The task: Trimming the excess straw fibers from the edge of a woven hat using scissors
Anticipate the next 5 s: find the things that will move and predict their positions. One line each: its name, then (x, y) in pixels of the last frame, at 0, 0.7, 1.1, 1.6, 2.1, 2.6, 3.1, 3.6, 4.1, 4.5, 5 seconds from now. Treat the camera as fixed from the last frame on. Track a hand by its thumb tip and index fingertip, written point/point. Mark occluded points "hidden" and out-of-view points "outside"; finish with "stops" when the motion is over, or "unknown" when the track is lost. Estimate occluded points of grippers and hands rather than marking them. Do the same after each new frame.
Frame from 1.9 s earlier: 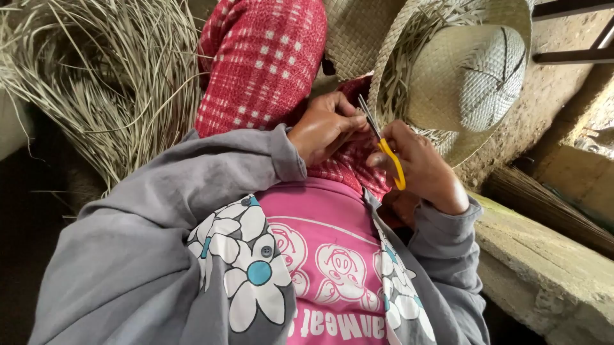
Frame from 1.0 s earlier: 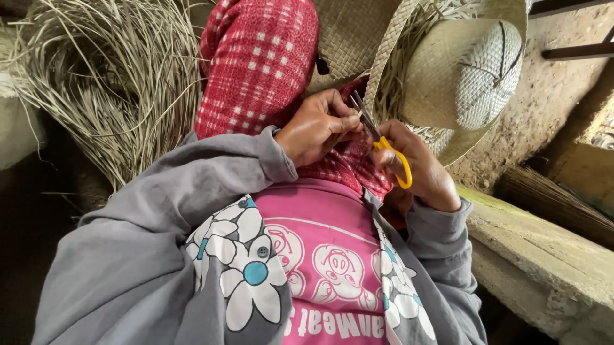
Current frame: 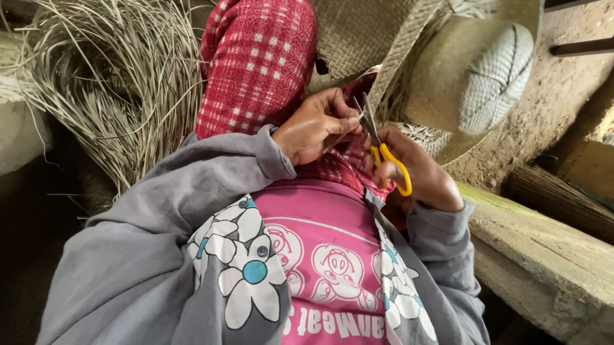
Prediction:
yellow-handled scissors: (379, 148) (384, 144) (439, 160) (448, 183) (454, 164) (429, 154) (421, 144) (419, 134) (425, 138) (423, 153) (414, 138)
woven straw hat: (459, 73) (454, 72) (446, 67) (445, 62) (462, 51) (465, 55) (468, 60) (461, 67) (464, 64) (462, 64) (457, 65)
left hand: (357, 120)/(347, 113) (358, 121)/(347, 113) (361, 101)/(339, 89) (395, 83)/(408, 73) (396, 91)/(382, 85) (387, 87)/(383, 90) (386, 93)/(387, 96) (389, 104)/(386, 109) (378, 95)/(379, 99) (387, 112)/(384, 107) (382, 111)/(380, 114)
right hand: (383, 173)/(365, 145) (378, 157)/(369, 140) (419, 192)/(411, 149) (422, 175)/(450, 154) (438, 149)/(456, 144) (427, 179)/(406, 148) (426, 151)/(402, 148) (415, 144)/(400, 146) (428, 157)/(406, 148) (428, 169)/(406, 163) (408, 153)/(398, 152)

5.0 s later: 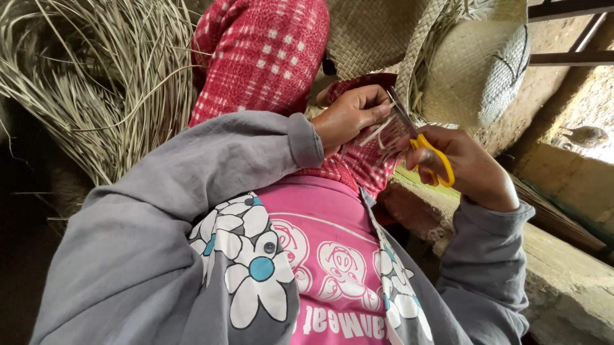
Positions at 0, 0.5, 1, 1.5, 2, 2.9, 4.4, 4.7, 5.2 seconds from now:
yellow-handled scissors: (418, 140) (418, 135) (509, 170) (411, 149) (405, 144) (422, 149) (479, 159) (461, 167) (419, 160)
woven straw hat: (466, 71) (469, 66) (462, 67) (459, 71) (454, 71) (450, 73) (448, 72) (448, 66) (448, 72)
left hand: (388, 111)/(386, 114) (390, 115)/(392, 118) (455, 103)/(437, 111) (372, 103)/(373, 103) (374, 112)/(373, 110) (369, 108)/(367, 106) (350, 57)/(350, 63) (440, 66)/outside (371, 124)/(365, 106)
right hand: (412, 154)/(401, 153) (408, 155)/(402, 151) (504, 187)/(485, 159) (413, 166)/(394, 154) (409, 156)/(393, 151) (422, 171)/(405, 159) (478, 176)/(462, 166) (438, 199)/(434, 168) (409, 187)/(406, 151)

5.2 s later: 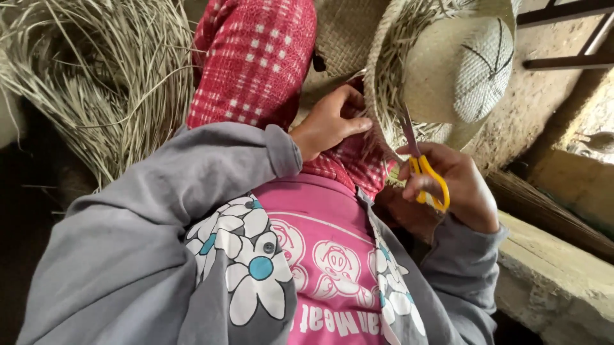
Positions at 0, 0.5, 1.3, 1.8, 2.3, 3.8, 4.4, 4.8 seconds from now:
yellow-handled scissors: (418, 160) (400, 160) (393, 141) (413, 168) (393, 148) (385, 166) (402, 181) (399, 151)
left hand: (371, 125)/(365, 107) (370, 114)/(365, 118) (367, 120)/(365, 121) (363, 114)/(358, 114) (369, 126)/(362, 122) (397, 167)/(361, 160) (367, 120)/(368, 109) (372, 110)/(369, 105)
right hand: (409, 187)/(406, 151) (407, 186)/(386, 160) (385, 158)/(378, 151) (415, 195)/(393, 171) (387, 168)/(381, 160) (349, 188)/(381, 147) (390, 197)/(396, 162) (395, 174)/(401, 142)

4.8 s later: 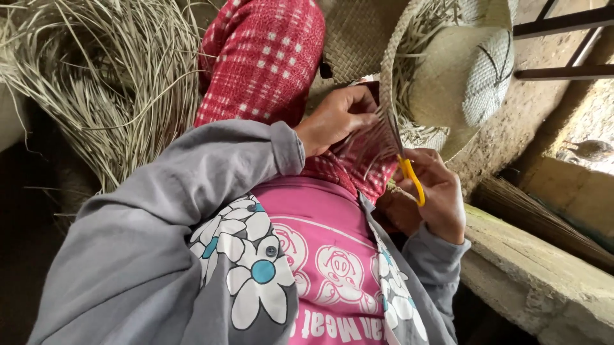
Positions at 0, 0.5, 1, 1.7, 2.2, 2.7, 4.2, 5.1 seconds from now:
yellow-handled scissors: (404, 161) (411, 149) (407, 140) (403, 136) (407, 156) (404, 139) (396, 140) (392, 144)
left hand: (378, 120)/(376, 115) (375, 105)/(374, 104) (377, 124)/(374, 121) (373, 127)/(371, 122) (365, 111)/(360, 110) (369, 116)/(360, 114) (365, 113)/(366, 117) (365, 114)/(363, 118)
right hand: (400, 184)/(406, 152) (429, 163)/(404, 140) (417, 150)/(400, 134) (403, 149)/(400, 137) (404, 177)/(392, 160) (403, 154)/(391, 148) (389, 154)/(385, 149) (386, 157)/(382, 155)

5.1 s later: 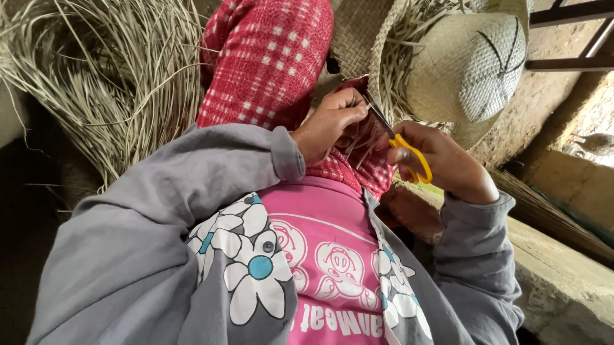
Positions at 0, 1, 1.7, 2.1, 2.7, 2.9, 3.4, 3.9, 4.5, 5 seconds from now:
yellow-handled scissors: (395, 140) (393, 140) (388, 135) (435, 122) (407, 151) (405, 150) (399, 137) (397, 124) (458, 163) (402, 157)
left hand: (368, 109)/(366, 113) (363, 111)/(362, 114) (361, 110)/(361, 111) (357, 121)/(353, 119) (373, 113)/(375, 110) (373, 111)/(372, 109) (369, 113)/(367, 109) (371, 121)/(371, 121) (427, 91)/(454, 45) (367, 111)/(372, 105)
right hand: (389, 153)/(385, 150) (382, 155)/(381, 151) (373, 155)/(378, 148) (413, 149)/(414, 134) (407, 168)/(396, 158) (408, 168)/(397, 159) (396, 149)/(388, 147) (386, 140)/(386, 136) (431, 188)/(438, 160) (405, 180)/(392, 157)

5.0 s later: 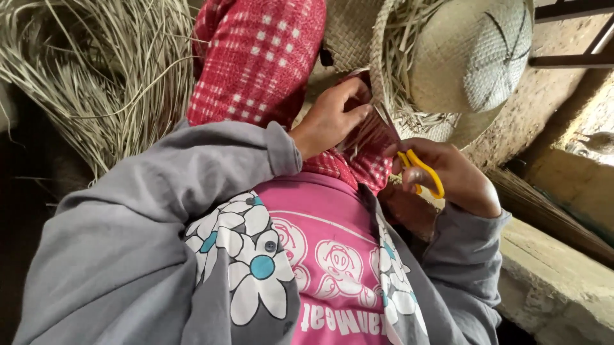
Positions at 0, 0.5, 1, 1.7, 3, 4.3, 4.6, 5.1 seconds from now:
yellow-handled scissors: (404, 153) (397, 145) (391, 131) (405, 150) (407, 135) (388, 133) (469, 143) (423, 165)
woven straw hat: (456, 61) (448, 61) (443, 61) (440, 58) (442, 62) (438, 57) (445, 54) (455, 54)
left hand: (368, 106)/(373, 100) (365, 107)/(367, 106) (362, 108)/(364, 106) (359, 105)/(361, 91) (350, 106)/(352, 107) (370, 127)/(366, 131) (464, 52)/outside (357, 113)/(352, 89)
right hand: (407, 177)/(393, 154) (398, 165)/(385, 147) (385, 149)/(378, 139) (401, 171)/(395, 149) (404, 153)/(393, 137) (378, 149)/(378, 139) (477, 167)/(451, 145) (411, 195)/(404, 161)

